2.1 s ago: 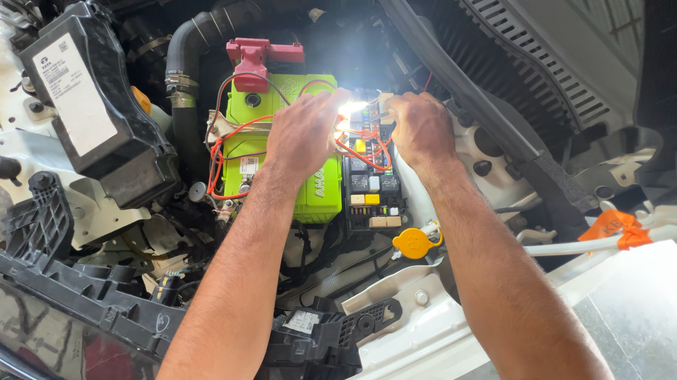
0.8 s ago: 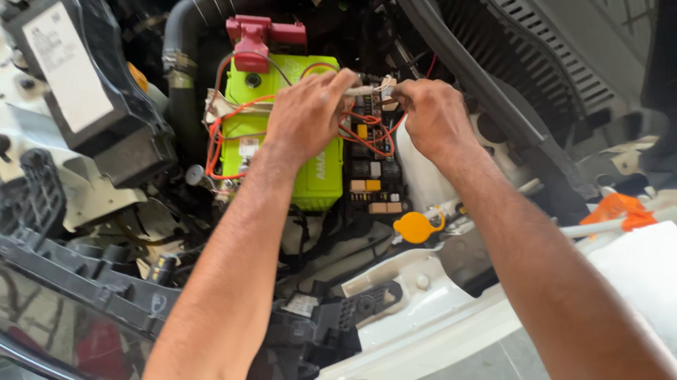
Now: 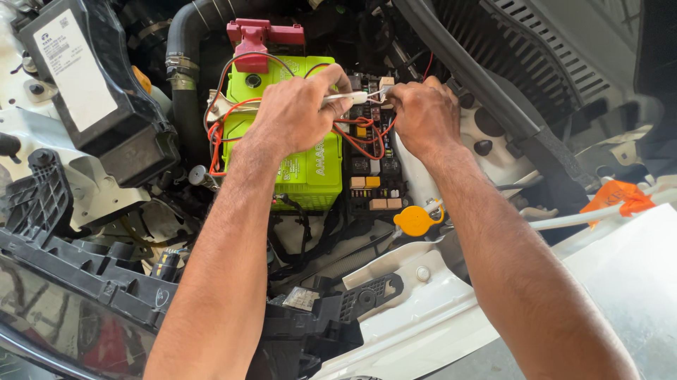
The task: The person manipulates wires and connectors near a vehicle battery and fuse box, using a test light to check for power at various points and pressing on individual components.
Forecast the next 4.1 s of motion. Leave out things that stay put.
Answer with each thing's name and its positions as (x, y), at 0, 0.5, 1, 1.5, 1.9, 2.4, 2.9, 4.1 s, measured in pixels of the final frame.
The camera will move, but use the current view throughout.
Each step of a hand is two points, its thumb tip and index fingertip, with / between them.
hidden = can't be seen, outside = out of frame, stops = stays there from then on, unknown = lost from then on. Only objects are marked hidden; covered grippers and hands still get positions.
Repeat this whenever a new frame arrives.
white test light with red and black wires: (351, 98) (361, 94) (329, 122) (340, 71) (341, 84) (339, 71) stops
left hand: (347, 103)/(342, 91) (355, 101)/(351, 92) (335, 124)/(323, 114) (346, 75)/(326, 70) (346, 87)/(328, 79) (337, 78)/(326, 67) (328, 85)/(330, 60) (332, 81)/(329, 66)

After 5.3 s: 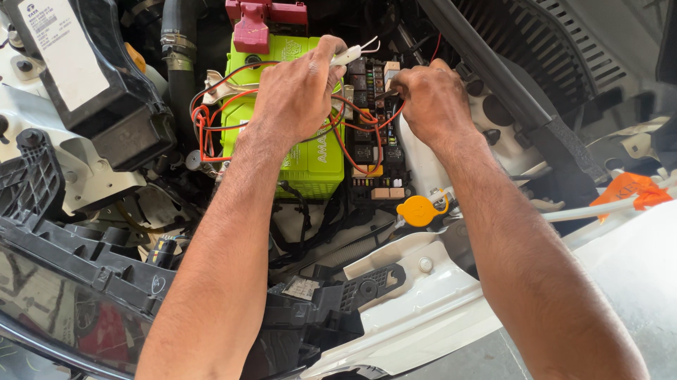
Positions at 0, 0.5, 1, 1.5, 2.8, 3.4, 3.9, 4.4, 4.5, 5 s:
white test light with red and black wires: (346, 56) (346, 57) (347, 58) (348, 59) (325, 105) (332, 83) (336, 65) stops
left hand: (339, 68)/(337, 54) (339, 69)/(336, 55) (339, 69)/(337, 53) (340, 70)/(338, 54) (343, 117)/(330, 103) (355, 79)/(334, 67) (345, 75)/(339, 54) stops

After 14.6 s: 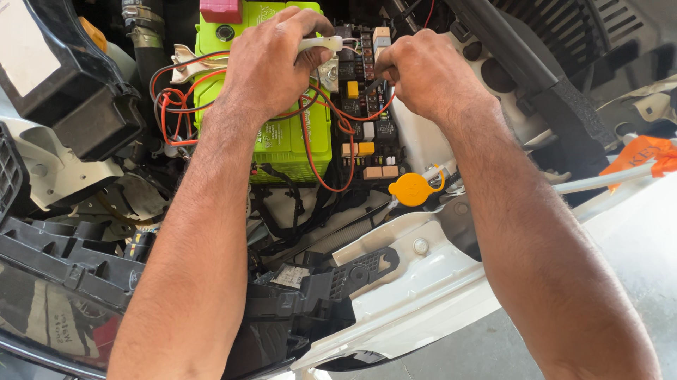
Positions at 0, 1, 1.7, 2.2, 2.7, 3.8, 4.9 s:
flat metal probe on red wire: (374, 84) (377, 88) (374, 88) (375, 88) (373, 88) (393, 94) (392, 87)
right hand: (392, 77)/(380, 71) (392, 79)/(383, 74) (383, 78)/(377, 74) (392, 76)/(378, 76) (388, 77)/(376, 77) (411, 82)/(403, 81) (407, 78)/(398, 77)

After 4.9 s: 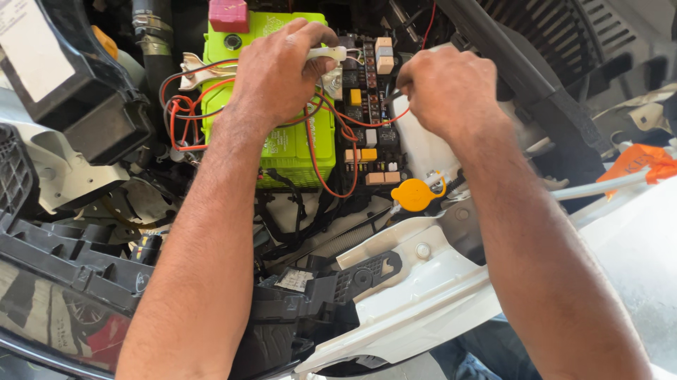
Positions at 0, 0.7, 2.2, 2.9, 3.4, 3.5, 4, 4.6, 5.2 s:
white test light with red and black wires: (327, 54) (311, 45) (313, 47) (311, 48) (312, 47) (312, 47) (312, 47) (311, 46) outside
flat metal probe on red wire: (398, 95) (361, 91) stops
small white fuse puller: (392, 167) (392, 167) (389, 45) (369, 63) hidden hidden hidden hidden outside
left hand: (333, 63)/(330, 42) (317, 51)/(313, 31) (317, 57)/(315, 34) (317, 57)/(312, 34) (318, 58)/(314, 32) (317, 57)/(312, 32) (316, 57)/(312, 32) (314, 55)/(310, 28) outside
right hand: (413, 87)/(404, 86) (377, 147)/(384, 135) (388, 35)/(387, 30) (364, 66)/(365, 58) (370, 62)/(370, 56) (367, 76)/(372, 62) (356, 69)/(362, 55) (370, 69)/(367, 51) outside

